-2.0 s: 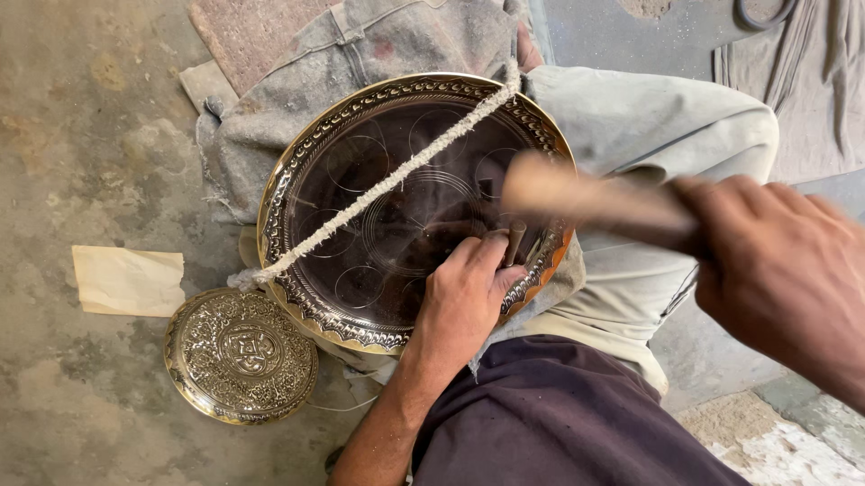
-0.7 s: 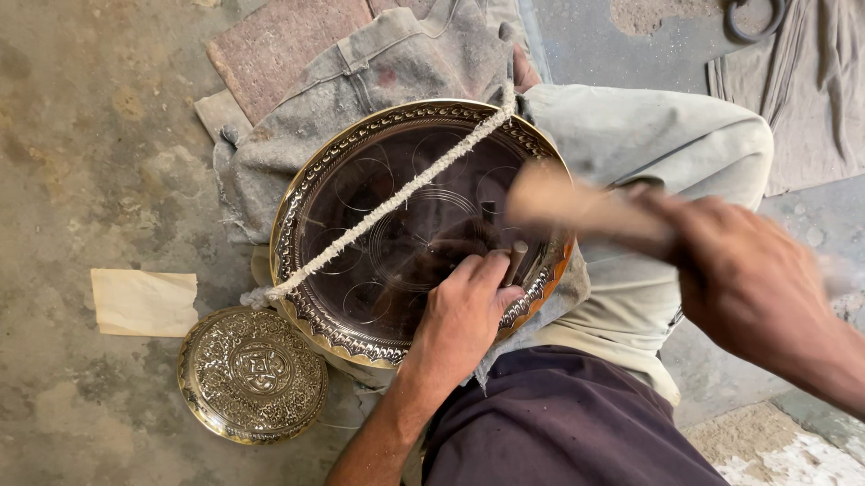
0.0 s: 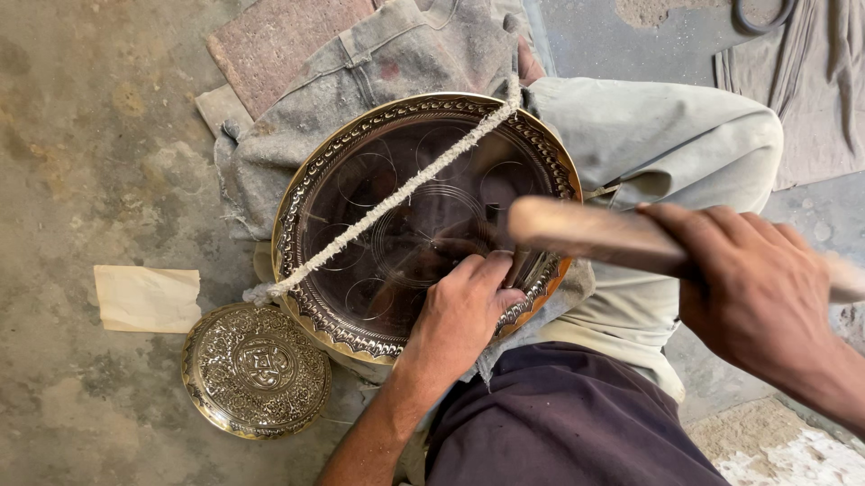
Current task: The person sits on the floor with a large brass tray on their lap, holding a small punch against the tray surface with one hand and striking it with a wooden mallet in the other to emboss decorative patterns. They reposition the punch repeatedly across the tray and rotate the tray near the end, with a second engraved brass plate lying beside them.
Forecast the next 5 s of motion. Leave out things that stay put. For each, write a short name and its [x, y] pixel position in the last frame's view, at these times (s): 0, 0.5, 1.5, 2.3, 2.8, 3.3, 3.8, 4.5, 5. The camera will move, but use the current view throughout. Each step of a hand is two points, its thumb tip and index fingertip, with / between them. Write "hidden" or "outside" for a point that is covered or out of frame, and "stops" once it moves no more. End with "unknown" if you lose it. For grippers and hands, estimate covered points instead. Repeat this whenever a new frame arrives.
wooden mallet: [669, 248] [663, 227] [652, 245] [640, 257] [652, 280] [660, 271] [639, 266] [632, 300] [643, 272]
small metal punch: [516, 266] [512, 267] [509, 274] [509, 277] [507, 284] [506, 278] [506, 280] stops
left hand: [526, 298]/[512, 265] [519, 297]/[506, 262] [513, 306]/[502, 270] [508, 310]/[500, 274] [508, 313]/[501, 276] [504, 311]/[495, 279] [500, 311]/[495, 280] [496, 313]/[490, 287] [492, 313]/[490, 288]
right hand: [689, 269]/[664, 207] [674, 276]/[683, 205] [678, 297]/[678, 228] [673, 299]/[668, 241] [663, 308]/[647, 249] [655, 304]/[676, 247] [663, 316]/[664, 248] [645, 318]/[647, 263] [642, 313]/[660, 256]

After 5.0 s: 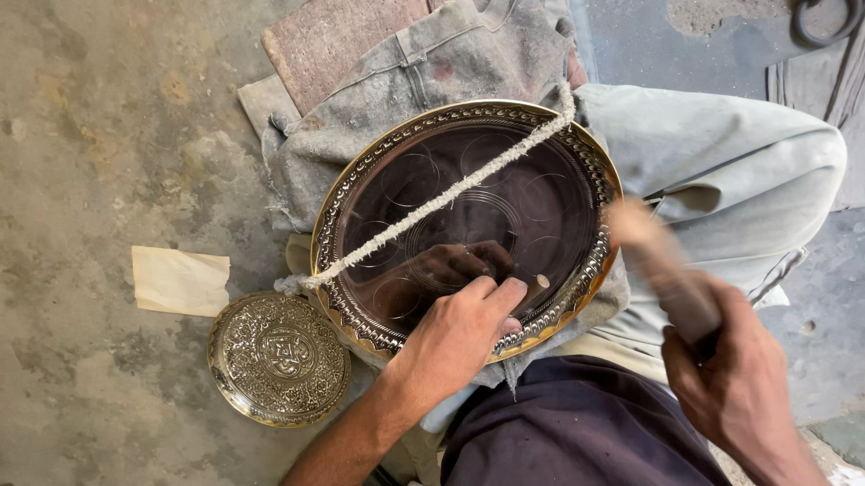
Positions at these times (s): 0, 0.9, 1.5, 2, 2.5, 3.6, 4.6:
wooden mallet: [679, 290] [680, 295] [681, 299] [664, 301] [643, 321] [678, 298] [680, 286]
small metal punch: [531, 293] [530, 294] [528, 296] [527, 293] [524, 296] [520, 297] [462, 297]
left hand: [517, 321]/[518, 295] [513, 321]/[514, 298] [508, 326]/[508, 303] [506, 322]/[507, 301] [503, 323]/[501, 305] [497, 322]/[499, 302] [475, 322]/[467, 289]
right hand: [675, 333]/[698, 274] [666, 343]/[692, 286] [654, 337]/[694, 288] [658, 349]/[679, 291] [658, 355]/[653, 297] [650, 347]/[692, 302] [657, 347]/[677, 299]

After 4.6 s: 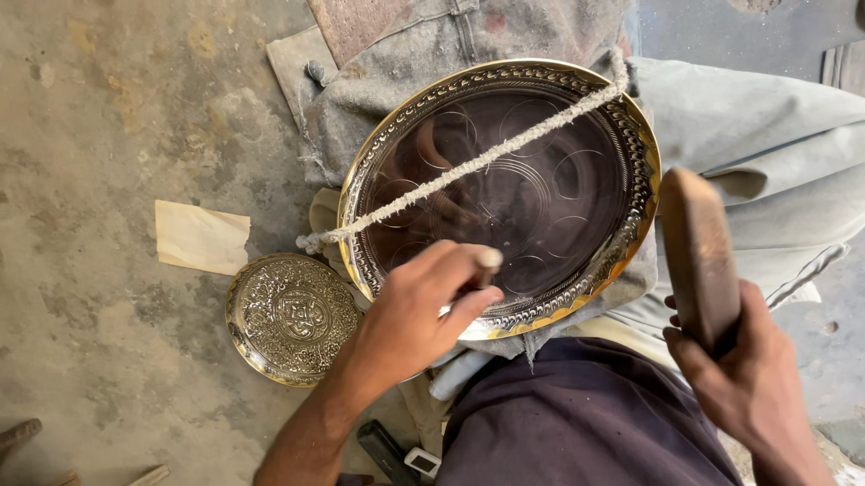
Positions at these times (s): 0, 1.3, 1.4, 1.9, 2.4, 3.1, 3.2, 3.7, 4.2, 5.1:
wooden mallet: [704, 277] [717, 217] [734, 194] [709, 214] [705, 242] [711, 242] [707, 232] [726, 241] [744, 221] [736, 274]
small metal punch: [484, 270] [555, 244] [557, 245] [557, 249] [558, 256] [561, 254] [563, 254] [574, 254] [580, 252] [571, 263]
left hand: [495, 296]/[490, 263] [568, 266]/[559, 228] [570, 268]/[561, 230] [568, 274]/[559, 240] [568, 278]/[565, 242] [570, 280]/[564, 245] [571, 280]/[565, 247] [575, 277]/[570, 243] [580, 280]/[576, 244] [571, 277]/[569, 243]
right hand: [674, 336]/[699, 290] [736, 260]/[742, 188] [715, 258]/[752, 178] [751, 264]/[754, 181] [747, 271]/[719, 204] [742, 274]/[733, 212] [745, 276]/[745, 211] [755, 274]/[753, 215] [759, 278]/[777, 214] [766, 307]/[759, 252]

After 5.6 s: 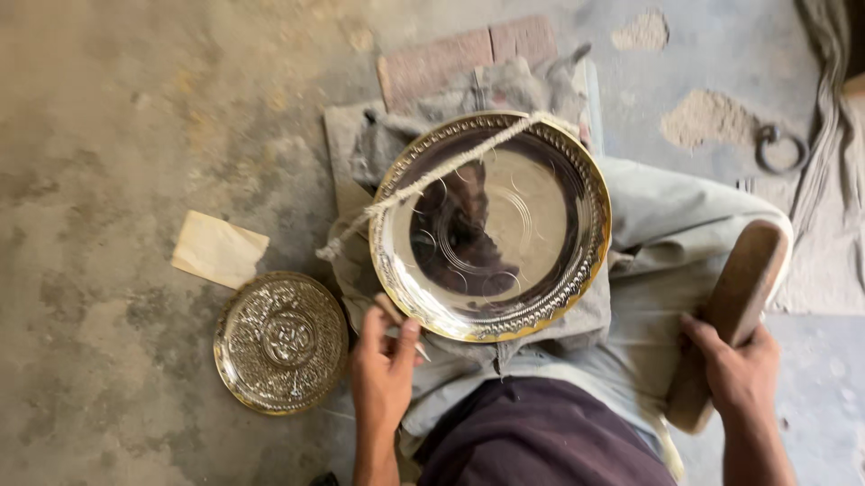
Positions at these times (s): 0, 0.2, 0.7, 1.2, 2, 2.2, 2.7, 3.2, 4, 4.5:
wooden mallet: [729, 324] [722, 329] [717, 329] [725, 302] [683, 205] [685, 208] [692, 233] [695, 239] [692, 250] [687, 248]
small metal punch: [397, 320] [378, 277] [346, 219] [450, 254] [539, 256] [541, 255] [541, 266] stops
large round brass tray: [489, 227] [489, 227] [476, 228] stops
left hand: [411, 317]/[400, 307] [398, 280]/[387, 275] [358, 225]/[350, 200] [487, 272]/[469, 253] [561, 268]/[543, 257] [564, 272]/[544, 261] [561, 277]/[544, 261] [561, 283]/[541, 271] [561, 286]/[545, 264] [561, 290]/[540, 271]
right hand: [690, 322]/[699, 324] [687, 329]/[693, 321] [683, 327]/[689, 315] [688, 305]/[702, 299] [678, 207]/[657, 173] [685, 215]/[657, 178] [695, 238]/[668, 190] [705, 241]/[654, 202] [704, 263]/[649, 205] [701, 252]/[651, 199]

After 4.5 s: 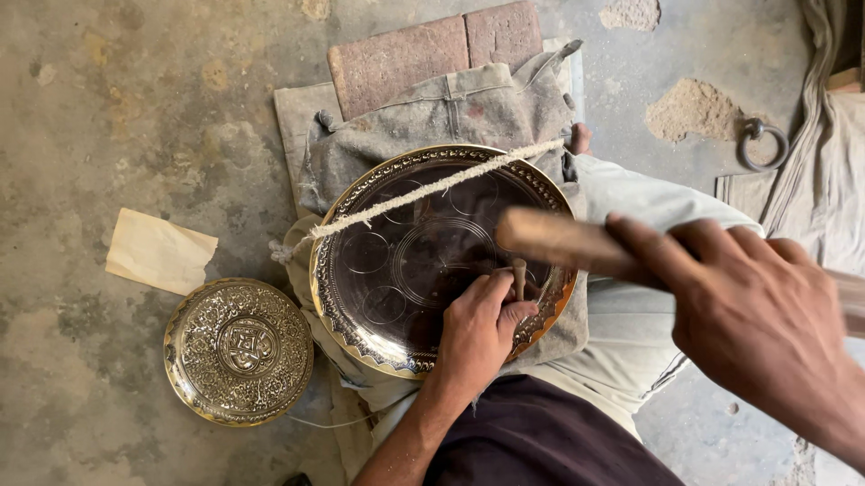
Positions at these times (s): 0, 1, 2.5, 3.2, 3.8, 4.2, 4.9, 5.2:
wooden mallet: [669, 266] [661, 281] [666, 292] [658, 300] [663, 291] [642, 272] [642, 300] [636, 271]
small metal punch: [519, 279] [520, 288] [521, 297] [520, 300] [489, 306] [498, 306] [489, 307] [488, 308]
left hand: [539, 303]/[517, 280] [536, 309]/[518, 280] [530, 323]/[515, 295] [525, 326]/[515, 294] [514, 329]/[495, 302] [516, 334]/[494, 314] [510, 326]/[494, 308] [510, 331]/[489, 314]
right hand: [683, 271]/[635, 211] [689, 299]/[648, 229] [677, 305]/[655, 250] [677, 317]/[656, 263] [674, 322]/[663, 256] [671, 302]/[645, 234] [670, 322]/[642, 262] [662, 303]/[637, 235]

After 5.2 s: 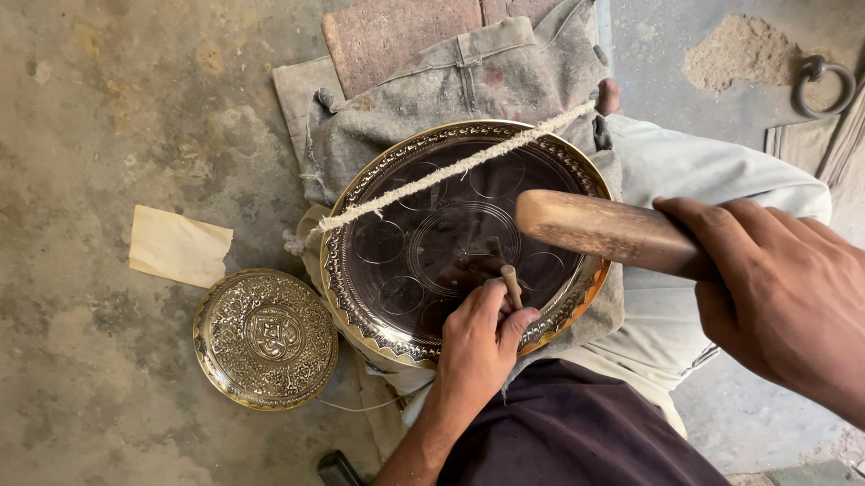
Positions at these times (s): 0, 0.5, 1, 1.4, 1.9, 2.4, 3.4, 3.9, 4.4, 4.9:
wooden mallet: [676, 243] [656, 240] [687, 239] [686, 238] [673, 244] [676, 241] [663, 280] [673, 265] [671, 302] [675, 317]
small metal punch: [512, 288] [513, 287] [495, 288] [534, 276] [539, 272] [537, 273] [530, 278] [530, 283] [531, 285] [530, 290]
left hand: [537, 311]/[513, 293] [536, 311]/[513, 291] [517, 305]/[501, 277] [546, 303]/[533, 267] [546, 300]/[533, 271] [542, 301]/[532, 270] [535, 307]/[524, 282] [535, 310]/[528, 279] stops
right hand: [707, 277]/[678, 203] [663, 250]/[645, 194] [716, 265]/[698, 192] [689, 276]/[699, 209] [690, 282]/[687, 221] [685, 290]/[676, 227] [666, 304]/[670, 248] [674, 317]/[677, 263] [671, 323]/[670, 278] [660, 327]/[667, 275]

